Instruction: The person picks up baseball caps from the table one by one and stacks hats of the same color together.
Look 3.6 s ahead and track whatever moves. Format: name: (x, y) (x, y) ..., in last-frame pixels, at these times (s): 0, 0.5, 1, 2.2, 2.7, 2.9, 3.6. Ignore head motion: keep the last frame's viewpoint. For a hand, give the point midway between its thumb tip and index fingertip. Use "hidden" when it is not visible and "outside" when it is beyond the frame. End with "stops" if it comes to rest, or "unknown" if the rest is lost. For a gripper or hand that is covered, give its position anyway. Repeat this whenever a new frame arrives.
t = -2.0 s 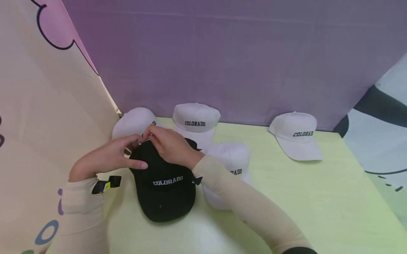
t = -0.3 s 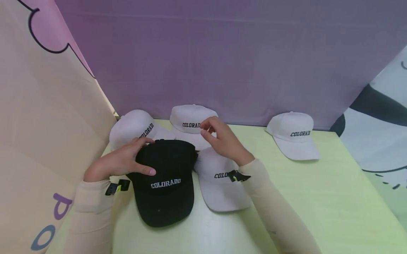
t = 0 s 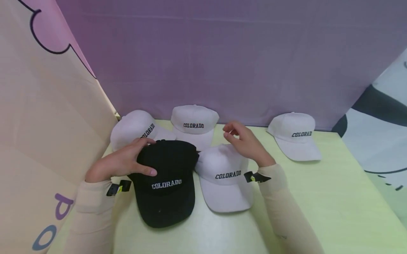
white COLORADO cap: (225, 178) (228, 178) (232, 182) (243, 168) stops
white COLORADO cap: (137, 128) (137, 128) (137, 128) (141, 131) (141, 129) (141, 128) (141, 116)
left hand: (157, 157) (161, 156) (165, 153) (128, 123) (125, 115) (123, 112) (138, 92)
right hand: (224, 133) (237, 144) (239, 151) (257, 138) (256, 138) (256, 138) (259, 142)

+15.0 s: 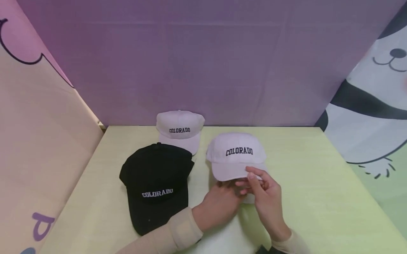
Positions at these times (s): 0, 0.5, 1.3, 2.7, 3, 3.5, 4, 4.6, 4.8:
white COLORADO cap: (237, 155) (238, 157) (238, 159) (237, 167) stops
left hand: (239, 196) (249, 227) (237, 186) (237, 190) stops
right hand: (247, 171) (249, 175) (244, 183) (250, 187) (248, 186) (216, 161) (192, 145) (190, 152) unknown

